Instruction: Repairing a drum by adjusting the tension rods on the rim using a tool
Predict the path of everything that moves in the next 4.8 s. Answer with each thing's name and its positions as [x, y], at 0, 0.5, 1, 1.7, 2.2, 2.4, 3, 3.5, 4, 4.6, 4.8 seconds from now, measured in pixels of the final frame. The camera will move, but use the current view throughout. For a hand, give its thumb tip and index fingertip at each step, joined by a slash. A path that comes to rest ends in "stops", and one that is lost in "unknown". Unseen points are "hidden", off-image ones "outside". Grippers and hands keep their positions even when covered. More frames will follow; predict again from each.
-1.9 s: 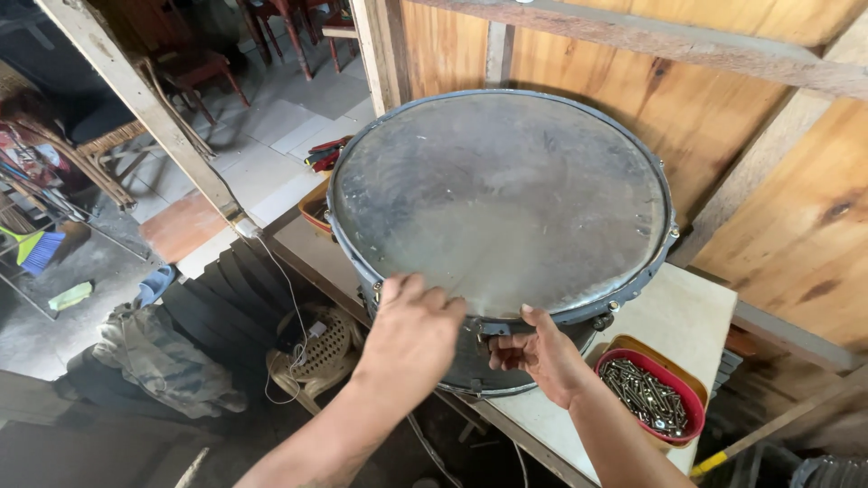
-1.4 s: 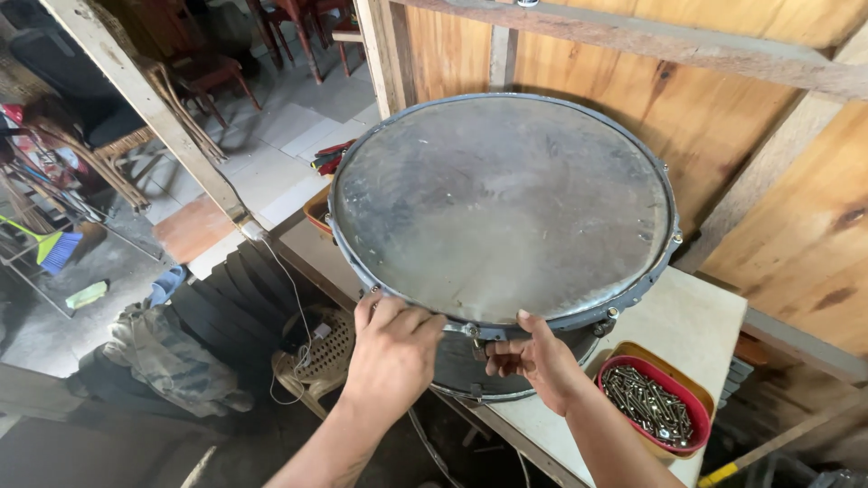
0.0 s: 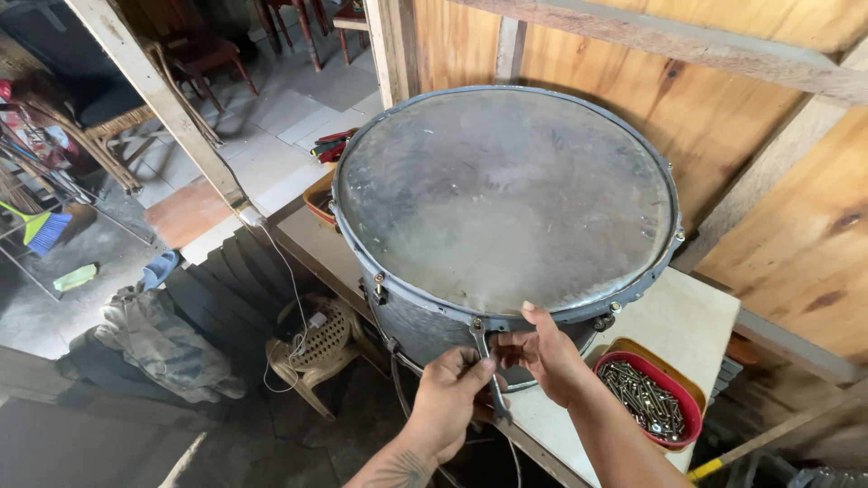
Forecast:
metal wrench: [491, 371] [501, 372] [437, 303] [449, 316] [443, 316] [445, 314] [414, 293] [388, 275] [485, 374] [521, 357] [519, 357]
left hand: [492, 359]/[490, 368] [500, 356]/[504, 357] [432, 297]/[416, 290] [447, 326]/[436, 309] [422, 312]/[434, 310] [425, 310]/[434, 308] [469, 319]/[458, 327] [376, 290]/[376, 276] [486, 364]/[489, 372] [507, 332]/[512, 342] [504, 333]/[509, 345]

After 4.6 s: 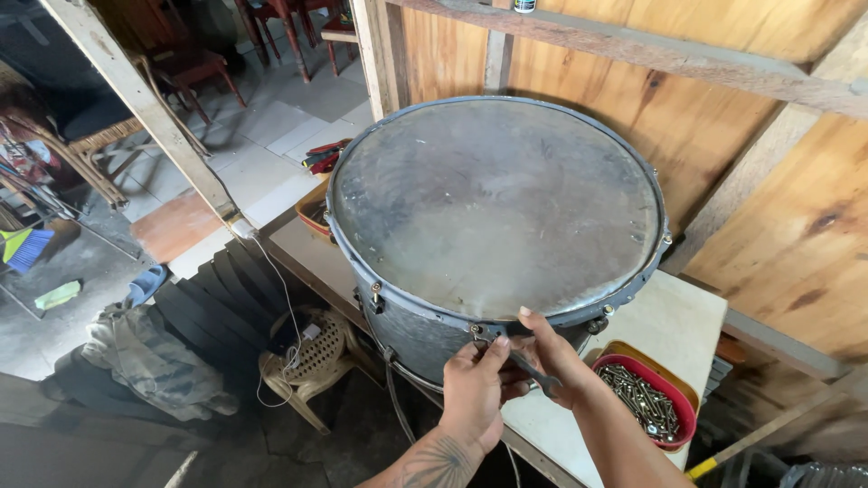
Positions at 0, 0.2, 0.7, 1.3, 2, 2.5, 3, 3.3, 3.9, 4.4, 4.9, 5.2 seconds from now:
metal wrench: [518, 362] [516, 362] [506, 361] [518, 352] [477, 372] [431, 307] [421, 291] [412, 279] [342, 299] [373, 317] [453, 347] [457, 353]
left hand: [504, 338]/[509, 348] [501, 338]/[506, 351] [496, 339]/[500, 350] [501, 330]/[501, 343] [489, 370]/[482, 359] [430, 301]/[406, 277] [579, 359]/[602, 344] [452, 276]/[434, 272] [358, 311]/[363, 304] [391, 332]/[395, 325] [469, 364]/[457, 369] [467, 365]/[465, 368]
right hand: [520, 311]/[492, 357] [520, 312]/[485, 355] [517, 312]/[504, 367] [521, 310]/[532, 356] [523, 310]/[485, 343] [523, 309]/[482, 348] [524, 315]/[493, 310] [523, 310]/[483, 343] [522, 307]/[482, 346] [551, 296]/[514, 336] [622, 266]/[596, 295] [644, 290]/[609, 308]

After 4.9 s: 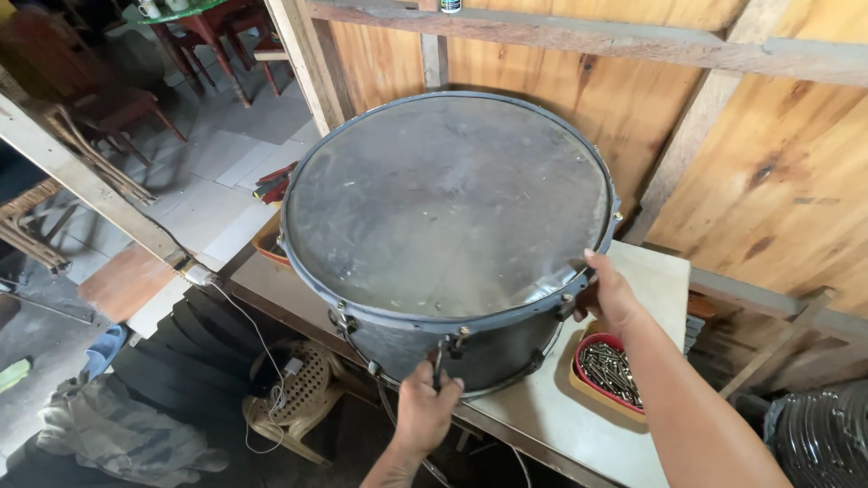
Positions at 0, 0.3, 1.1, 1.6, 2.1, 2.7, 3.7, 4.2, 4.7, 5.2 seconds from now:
metal wrench: [438, 365] [443, 372] [508, 389] [534, 354] [514, 379] [443, 337] [512, 305] [499, 392] [522, 365] [528, 359]
left hand: [456, 379]/[445, 386] [454, 382]/[453, 384] [500, 365]/[500, 379] [513, 339]/[520, 352] [504, 352]/[502, 366] [458, 355]/[444, 330] [495, 327]/[494, 317] [496, 360]/[493, 374] [501, 343]/[504, 353] [508, 344]/[508, 351]
right hand: [589, 254]/[569, 286] [614, 273]/[584, 296] [520, 325]/[501, 375] [539, 319]/[541, 358] [547, 313]/[477, 344] [514, 307]/[480, 359] [510, 311]/[480, 364] [510, 313]/[488, 369] [509, 311]/[504, 364] [527, 300]/[487, 351]

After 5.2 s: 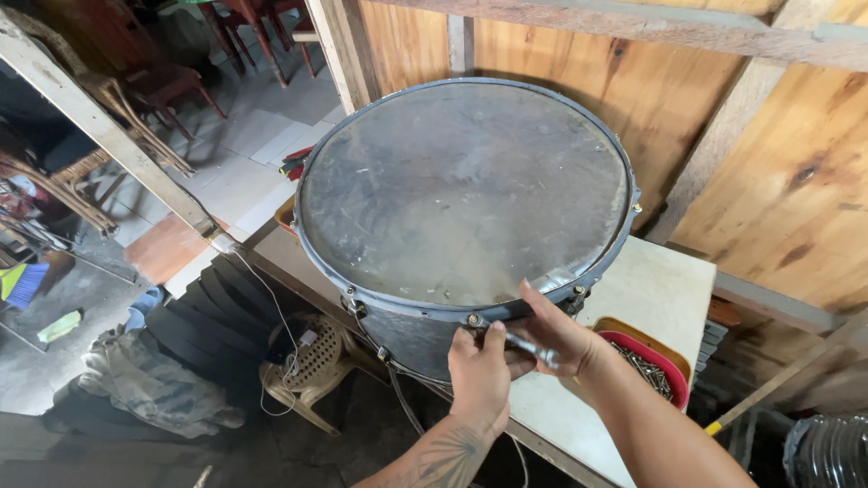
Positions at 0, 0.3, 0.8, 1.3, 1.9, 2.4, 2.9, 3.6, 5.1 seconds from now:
metal wrench: [517, 342] [462, 351] [440, 299] [520, 271] [476, 356] [497, 363] [514, 340] [443, 336] [499, 362]
left hand: [498, 325]/[498, 332] [463, 362]/[457, 338] [428, 293]/[427, 267] [486, 277]/[498, 264] [471, 366]/[476, 353] [493, 346]/[496, 354] [504, 325]/[512, 322] [432, 346]/[429, 345] [504, 352]/[505, 367]
right hand: [523, 283]/[479, 331] [513, 292]/[468, 337] [514, 293]/[465, 341] [516, 293]/[466, 344] [512, 293]/[467, 339] [511, 294]/[466, 339] [518, 292]/[489, 334] [513, 290]/[468, 338] [509, 293]/[464, 332]

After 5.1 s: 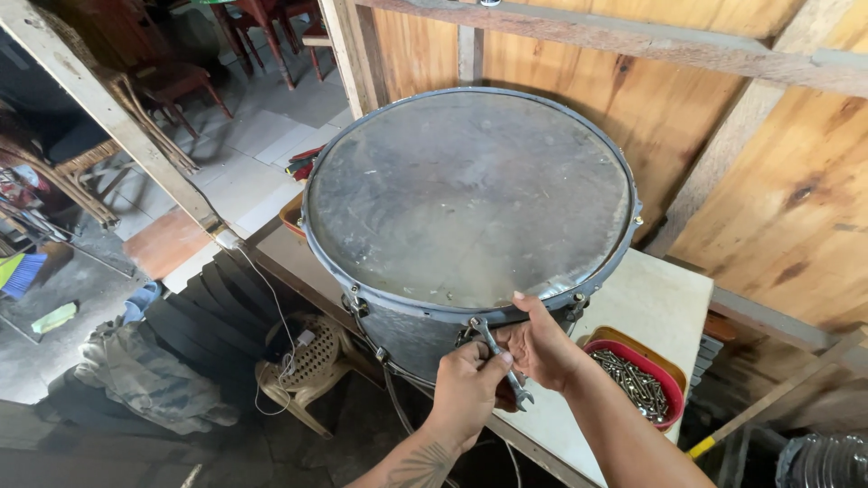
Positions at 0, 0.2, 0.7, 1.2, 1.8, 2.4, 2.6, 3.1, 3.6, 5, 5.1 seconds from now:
metal wrench: [503, 363] [504, 363] [508, 363] [516, 342] [490, 356] [448, 289] [473, 278] [498, 277] [495, 363] [442, 292] [468, 287]
left hand: [508, 354]/[509, 368] [510, 353]/[509, 369] [515, 354]/[512, 369] [517, 333]/[522, 340] [504, 357]/[504, 356] [442, 286]/[447, 246] [481, 270]/[484, 230] [500, 305]/[490, 273] [504, 356]/[510, 365] [436, 306]/[438, 303] [470, 281]/[475, 278]
right hand: [514, 297]/[468, 334] [514, 297]/[469, 336] [515, 297]/[472, 338] [516, 297]/[517, 350] [518, 294]/[469, 344] [520, 300]/[467, 342] [518, 299]/[466, 343] [520, 295]/[466, 342] [515, 298]/[468, 336] [520, 297]/[467, 343] [520, 297]/[468, 344]

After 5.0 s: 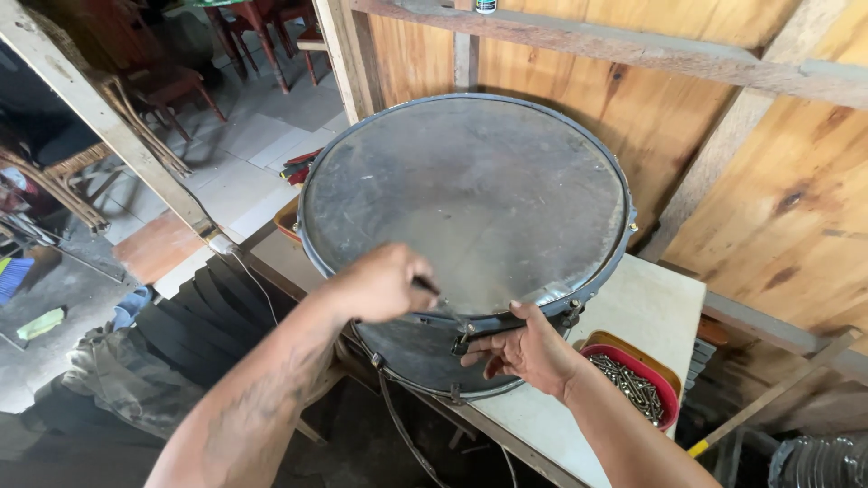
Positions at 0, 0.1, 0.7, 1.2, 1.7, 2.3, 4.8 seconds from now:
large grey drum: [464, 230] [464, 230] [464, 230] [464, 230] [464, 230] [469, 222] [485, 220]
metal wrench: [437, 298] [463, 293] [378, 244] [396, 382] [388, 379] [336, 289] hidden
left hand: [431, 312]/[433, 309] [465, 288]/[470, 284] [382, 265]/[401, 242] [400, 334]/[386, 346] [394, 324]/[401, 329] [362, 277]/[342, 297] [322, 266]/[317, 287]
right hand: [515, 303]/[462, 348] [515, 303]/[462, 349] [513, 314]/[467, 353] [456, 364]/[450, 360] [513, 350]/[505, 346] [591, 271]/[592, 269] unknown

